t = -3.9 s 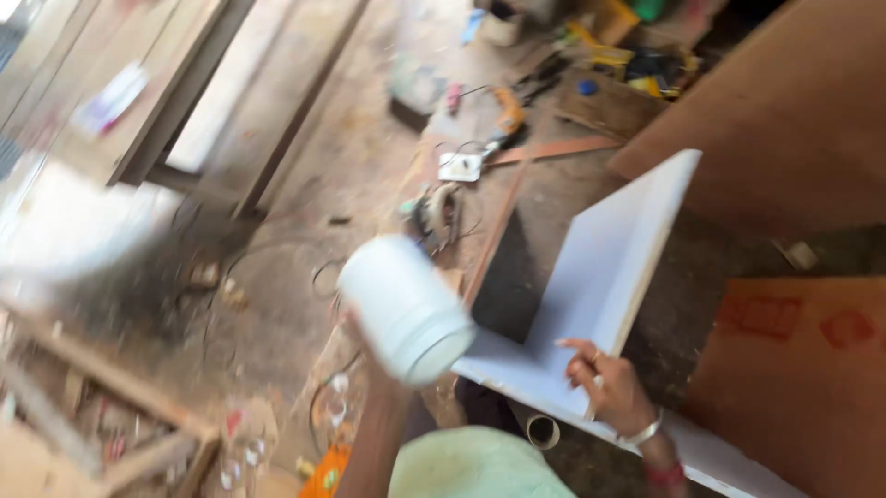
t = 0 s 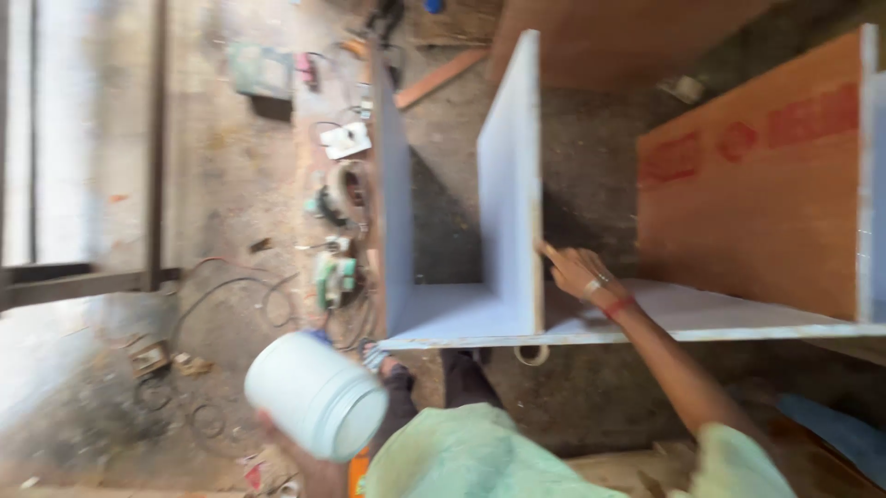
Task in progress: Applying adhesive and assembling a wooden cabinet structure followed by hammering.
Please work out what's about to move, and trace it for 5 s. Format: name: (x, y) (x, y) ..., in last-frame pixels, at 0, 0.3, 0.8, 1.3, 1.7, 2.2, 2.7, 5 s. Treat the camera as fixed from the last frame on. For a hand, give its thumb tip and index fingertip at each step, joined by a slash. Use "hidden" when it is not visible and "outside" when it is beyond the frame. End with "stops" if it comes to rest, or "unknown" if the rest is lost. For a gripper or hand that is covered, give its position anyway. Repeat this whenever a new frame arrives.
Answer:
white glue jar with blue lid: (317, 394) (331, 313) (300, 318) (353, 317) (326, 336) (302, 403) (286, 402) (326, 447)
left hand: (259, 429)/(286, 388) (266, 348)/(308, 301) (228, 340)/(281, 290) (283, 331)/(333, 288) (261, 354)/(306, 308) (242, 429)/(275, 378) (223, 428)/(266, 376) (284, 476)/(296, 425)
right hand: (559, 270)/(541, 247) (447, 377)/(415, 349) (385, 420)/(364, 365) (421, 429)/(409, 374) (523, 301)/(512, 274) (565, 219)/(547, 211) (546, 308)/(540, 271) (578, 285)/(574, 253)

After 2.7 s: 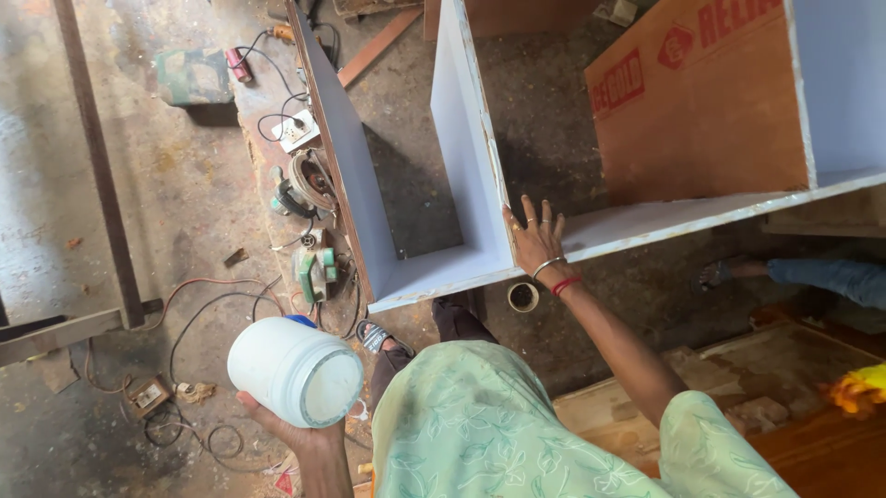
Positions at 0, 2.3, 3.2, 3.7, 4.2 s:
white glue jar with blue lid: (293, 371) (343, 400) (338, 406) (335, 389) (333, 366)
left hand: (237, 401)/(267, 354) (309, 427)/(308, 392) (293, 431)/(313, 382) (290, 411)/(308, 373) (287, 385)/(306, 343)
right hand: (518, 240)/(504, 207) (541, 216)/(530, 185) (538, 194)/(510, 201) (539, 260)/(524, 248) (542, 260)/(542, 234)

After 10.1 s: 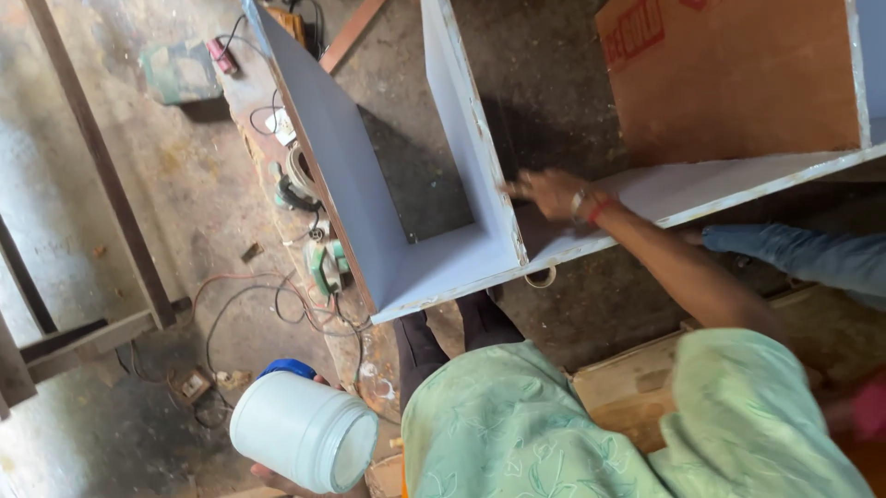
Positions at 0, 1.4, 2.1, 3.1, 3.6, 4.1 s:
white glue jar with blue lid: hidden (304, 452) (281, 419) (143, 450) hidden hidden
right hand: (541, 198)/(494, 182) (536, 205)/(476, 206) (531, 270)/(520, 228) (311, 161)/(295, 126) (377, 144)/(360, 121) (461, 95)/(413, 85)

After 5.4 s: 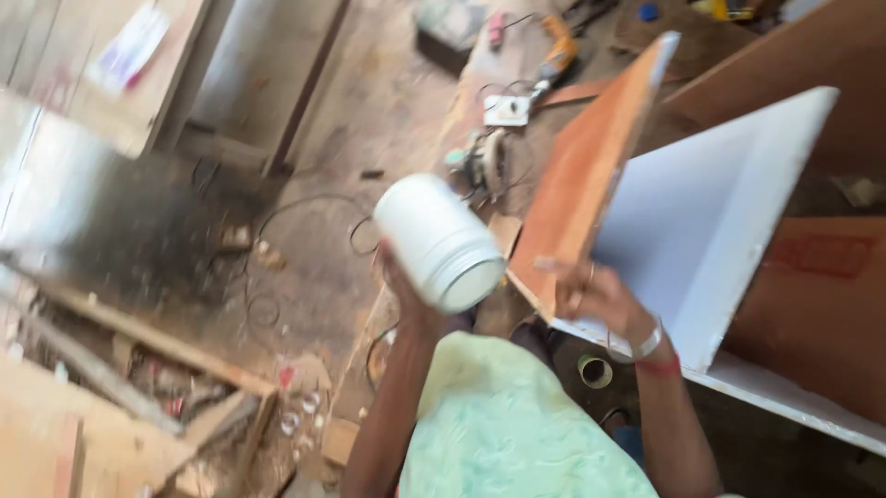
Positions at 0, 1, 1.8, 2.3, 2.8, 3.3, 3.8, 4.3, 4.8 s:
white glue jar with blue lid: (439, 242) (509, 218) (463, 273) (461, 273) (454, 280) (434, 313) (455, 292) (452, 293) (446, 294)
left hand: (379, 246)/(423, 224) (459, 199)/(494, 191) (422, 262)/(442, 256) (420, 260)/(441, 256) (417, 268)/(436, 262) (396, 302)/(408, 291) (416, 283)/(433, 278) (414, 278)/(434, 274) (406, 282)/(425, 276)
right hand: (567, 297)/(544, 269) (581, 314)/(553, 284) (677, 94)/(651, 85) (631, 148)/(631, 130) (600, 164)/(615, 147) (667, 84)/(647, 75) (660, 184)/(616, 176) (605, 203)/(622, 172) (630, 203)/(618, 191)

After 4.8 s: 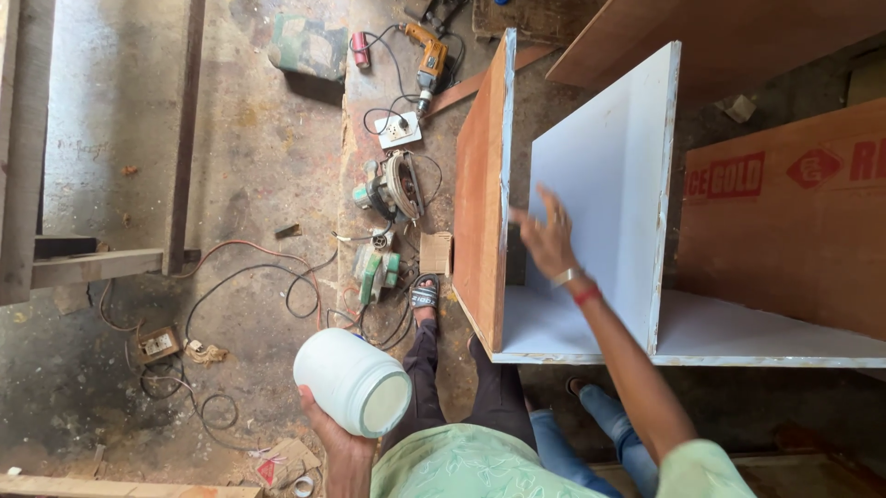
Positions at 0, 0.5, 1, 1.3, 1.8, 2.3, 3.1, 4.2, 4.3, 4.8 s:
white glue jar with blue lid: (352, 382) (352, 349) (346, 333) (351, 338) (363, 314) (329, 372) (317, 407) outside outside outside
left hand: (297, 392)/(328, 365) (290, 362)/(337, 322) (276, 359)/(335, 306) (282, 362)/(342, 308) (299, 327)/(350, 287) (273, 382)/(313, 347) (256, 433)/(295, 380) outside outside outside
right hand: (519, 232)/(509, 215) (482, 292)/(476, 275) (396, 436)/(412, 434) (386, 466)/(387, 475) (499, 388)/(473, 360) (517, 255)/(497, 234) (512, 280)/(495, 249) (462, 323)/(416, 324) (461, 325)/(414, 326) (468, 330)/(422, 331)

